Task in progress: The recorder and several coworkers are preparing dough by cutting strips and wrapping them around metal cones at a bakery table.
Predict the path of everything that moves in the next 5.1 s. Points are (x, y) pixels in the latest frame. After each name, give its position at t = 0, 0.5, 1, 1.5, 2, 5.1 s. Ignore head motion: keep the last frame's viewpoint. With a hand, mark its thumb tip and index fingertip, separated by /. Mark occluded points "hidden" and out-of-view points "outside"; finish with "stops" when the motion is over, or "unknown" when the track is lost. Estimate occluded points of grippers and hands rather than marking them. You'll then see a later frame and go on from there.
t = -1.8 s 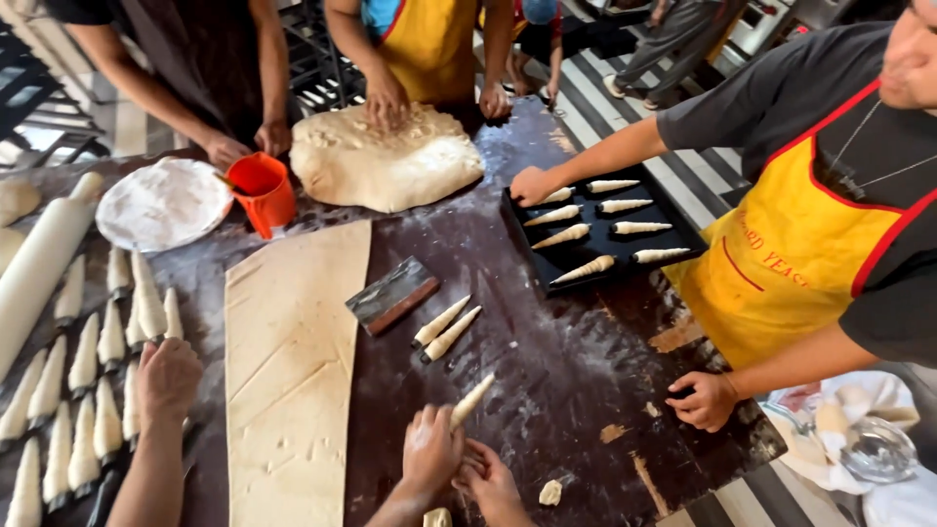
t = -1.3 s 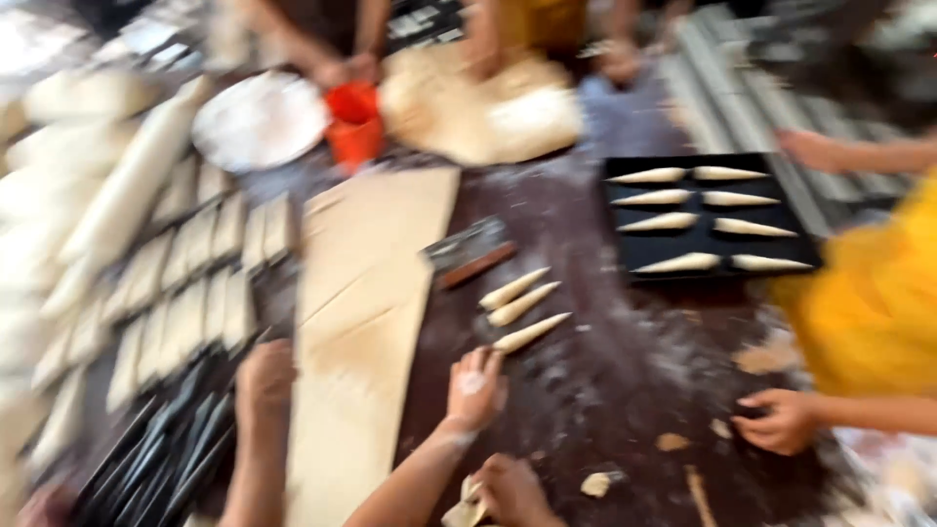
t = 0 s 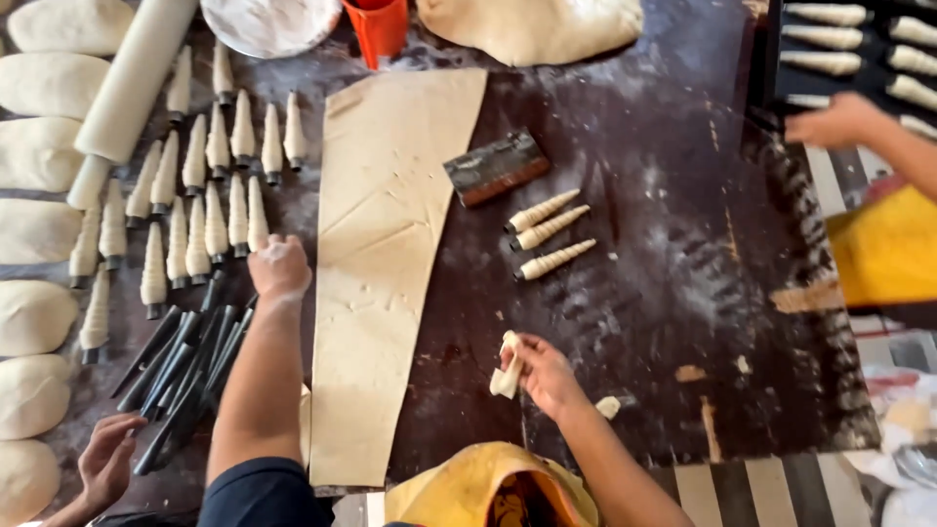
metal cone mold: hidden (280, 289) (510, 362) (532, 361) (539, 378) (553, 346)
short dough strip: (508, 366) (548, 354) (543, 372) (563, 347) (569, 349) (554, 334)
left hand: (297, 254)/(295, 248) (304, 319)/(298, 297) (537, 415)/(524, 411) (590, 422)/(585, 401) (610, 418)/(591, 427) unknown
right hand: (524, 345)/(518, 339) (573, 350)/(558, 332) (570, 378)/(566, 365) (602, 381)/(594, 354) (613, 388)/(601, 365) (601, 369)/(580, 363)

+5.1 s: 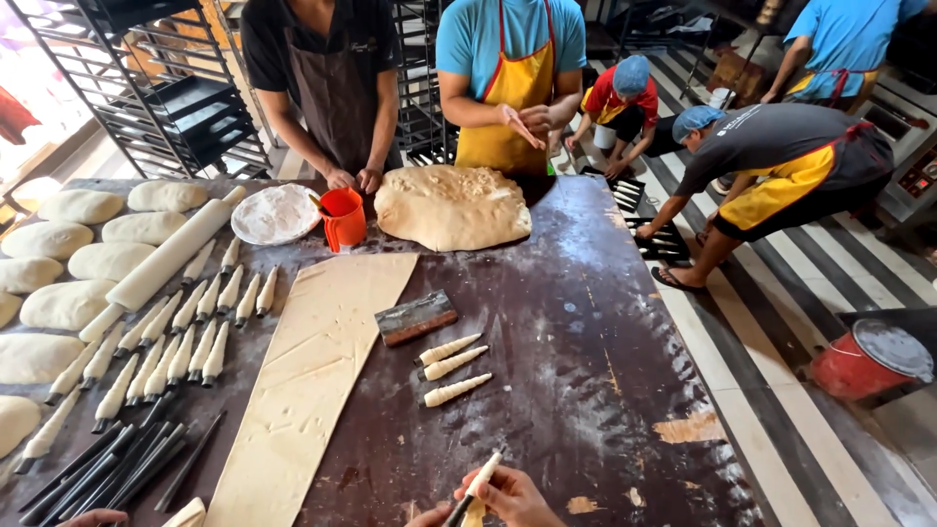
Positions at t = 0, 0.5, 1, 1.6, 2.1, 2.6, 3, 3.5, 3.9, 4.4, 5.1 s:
metal cone mold: (473, 490) (475, 490) (468, 505) (485, 496) (485, 495) (475, 494) (501, 487) (512, 480) (530, 489) stops
short dough strip: (480, 482) (484, 479) (486, 488) (496, 486) (495, 484) (479, 477) (504, 477) (516, 473) (529, 480) stops
dough scraper: (416, 318) (416, 318) (416, 318) (416, 318) (416, 318) (416, 318) (416, 318) (416, 318) (420, 309) (426, 288) (389, 248)
right hand: (482, 484)/(470, 484) (478, 488)/(466, 487) (480, 502)/(469, 491) (483, 507)/(472, 496) (479, 510)/(470, 497) (476, 510)/(465, 501) (493, 505)/(488, 504) (535, 510)/(540, 502) (566, 524)/(566, 523) outside (408, 310)/(414, 294)

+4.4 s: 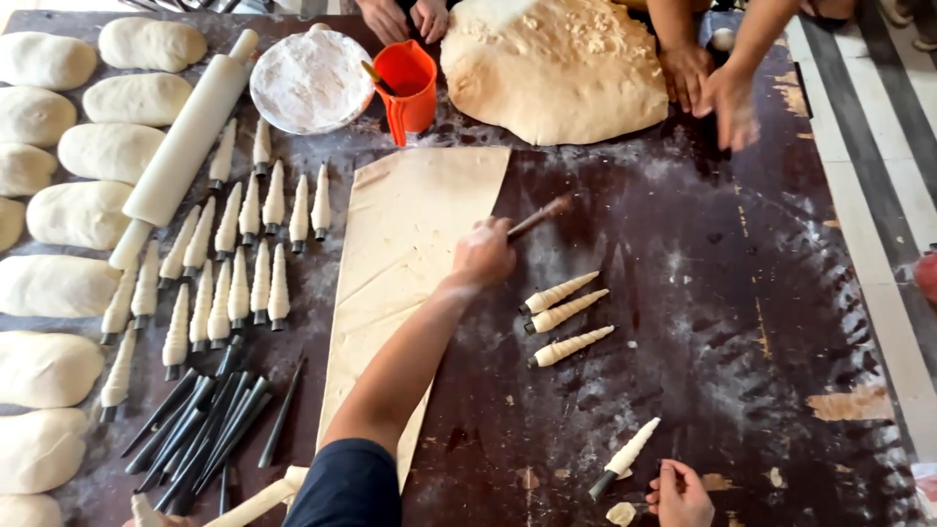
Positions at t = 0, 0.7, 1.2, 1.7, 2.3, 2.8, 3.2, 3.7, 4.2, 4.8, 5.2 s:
dough scraper: (530, 222) (474, 167) (497, 155) (450, 318) (405, 468) outside outside outside (389, 411) (461, 133) (456, 197)
left hand: (504, 247)/(504, 227) (462, 200)/(462, 146) (490, 199)/(492, 147) (436, 368)/(440, 310) outside/(394, 461) outside outside outside (381, 448)/(354, 390) (452, 172)/(457, 109) (439, 230)/(453, 182)
right hand: (662, 465)/(660, 463) (490, 232)/(495, 209) (485, 188)/(502, 158) (457, 323)/(461, 291) (420, 461)/(432, 412) outside/(414, 476) outside outside (471, 431)/(473, 398) (471, 188)/(474, 162) (473, 182)/(488, 154)

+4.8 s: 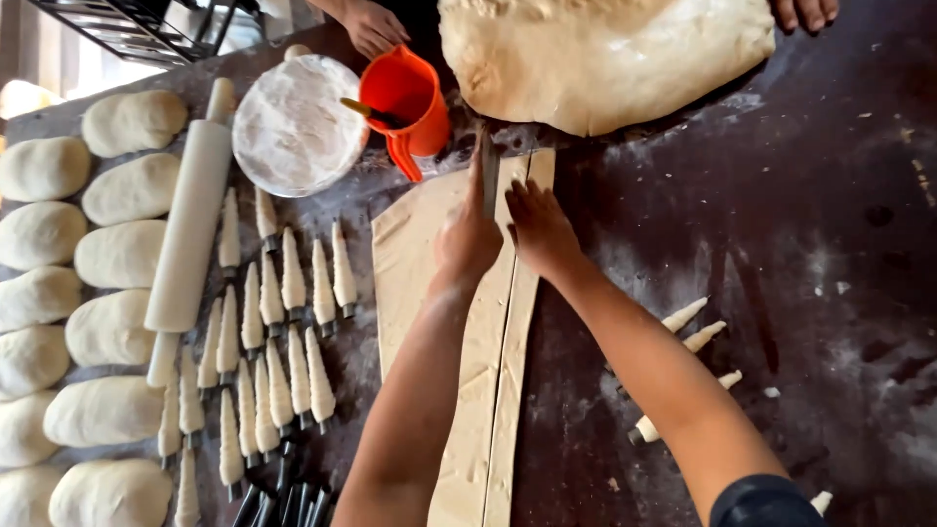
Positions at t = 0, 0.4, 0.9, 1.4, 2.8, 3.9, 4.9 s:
metal cone mold: (820, 504) (820, 504) (820, 504) (820, 504) (757, 450) hidden (521, 512)
short dough strip: outside outside outside outside (771, 451) hidden outside
dough scraper: (485, 168) (498, 238) (471, 452) outside (630, 496) stops
long dough strip: (515, 351) (515, 351) (515, 351) (515, 351) (515, 351) (543, 192) (576, 508)
left hand: (482, 225)/(472, 150) (481, 296)/(486, 235) (455, 497)/(455, 433) outside (738, 506)/(713, 458) unknown
right hand: (510, 226)/(507, 194) (511, 211)/(522, 172) (476, 458)/(485, 409) outside/(483, 518) outside/(848, 501) (559, 180)/(559, 169) outside

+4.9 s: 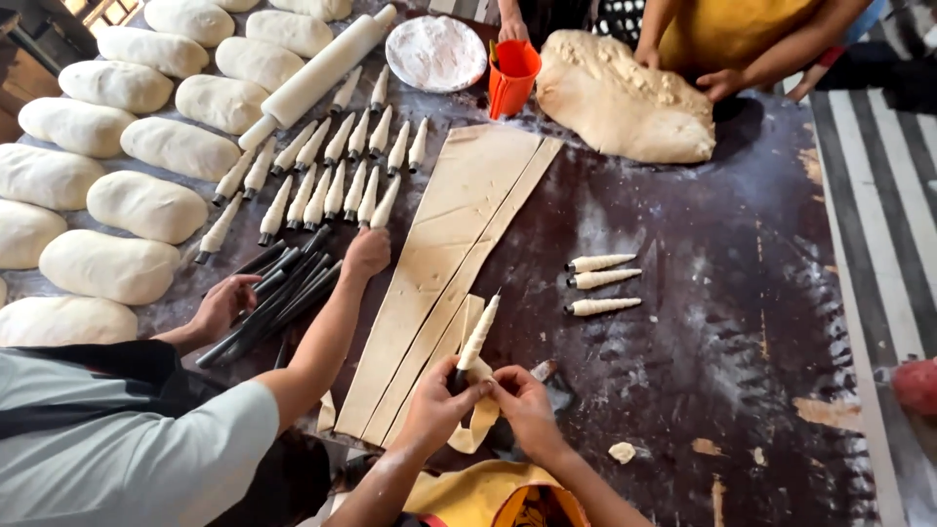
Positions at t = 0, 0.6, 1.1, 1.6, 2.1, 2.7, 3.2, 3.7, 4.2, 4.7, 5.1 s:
metal cone mold: (476, 340) (500, 355) (514, 360) (521, 377) (518, 369) (523, 376) (533, 376) (525, 375) (522, 379) (519, 371) (527, 374)
long dough strip: (477, 417) (480, 420) (480, 426) (492, 427) (485, 426) (489, 428) (490, 431) (491, 428) (467, 362) stops
left hand: (486, 386)/(477, 372) (491, 396)/(482, 383) (484, 392)/(484, 370) (479, 405)/(475, 392) (470, 392)/(466, 387) (476, 400)/(470, 393) (480, 399)/(478, 398) (484, 403)/(478, 405) (472, 398)/(480, 399) (472, 399)/(473, 402) (477, 405)/(471, 405)
right hand: (491, 383)/(490, 382) (505, 388)/(495, 379) (492, 409)/(479, 406) (497, 406)/(485, 395) (499, 405)/(488, 394) (500, 402)/(488, 393) (505, 399)/(493, 387) (503, 400)/(492, 390) (498, 402)/(489, 387) (493, 401)/(485, 388) (491, 407)/(480, 396)

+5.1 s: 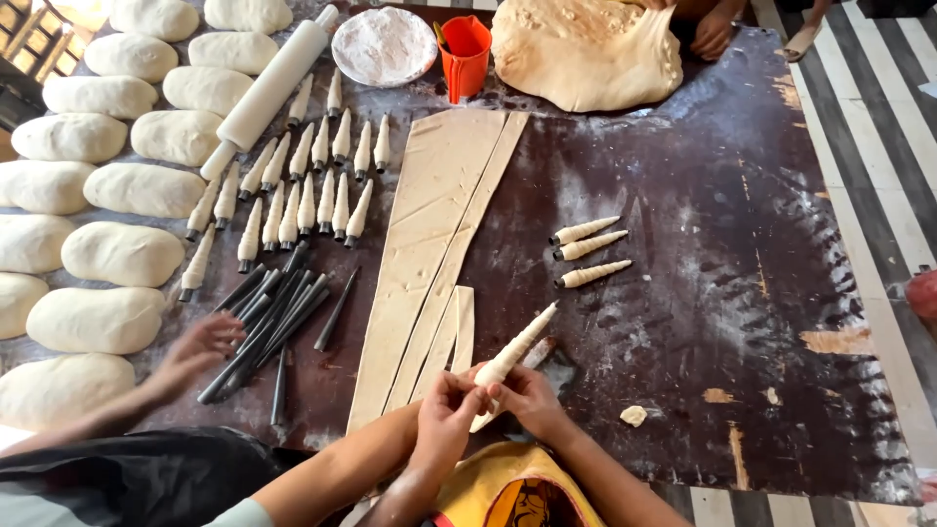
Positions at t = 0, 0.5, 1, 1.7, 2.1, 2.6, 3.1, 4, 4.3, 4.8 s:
metal cone mold: (514, 350) (512, 353) (520, 355) (533, 377) (543, 346) (596, 327) (611, 280) (588, 283) stops
long dough strip: (463, 340) (457, 350) (458, 336) (465, 336) (468, 333) (464, 344) (459, 344) (466, 383) (462, 378) (483, 369)
metal cone mold: (335, 312) (335, 312) (335, 312) (335, 312) (335, 312) (335, 312) (335, 312) (335, 312) (335, 284) (441, 324)
left hand: (478, 387)/(473, 388) (475, 391)/(468, 390) (474, 386)/(473, 388) (502, 376)/(496, 368) (518, 361)/(516, 346) (575, 346)/(573, 324) (590, 292)/(593, 279) (367, 282)/(367, 280) (340, 304)/(337, 300) (444, 347)/(442, 334)
right hand: (491, 386)/(480, 377) (489, 388)/(480, 373) (494, 387)/(487, 367) (490, 395)/(484, 386) (512, 373)/(507, 354) (559, 359)/(556, 352) (571, 388)/(574, 374) (514, 374)/(518, 369) (513, 372)/(519, 370) (519, 335)/(511, 332)

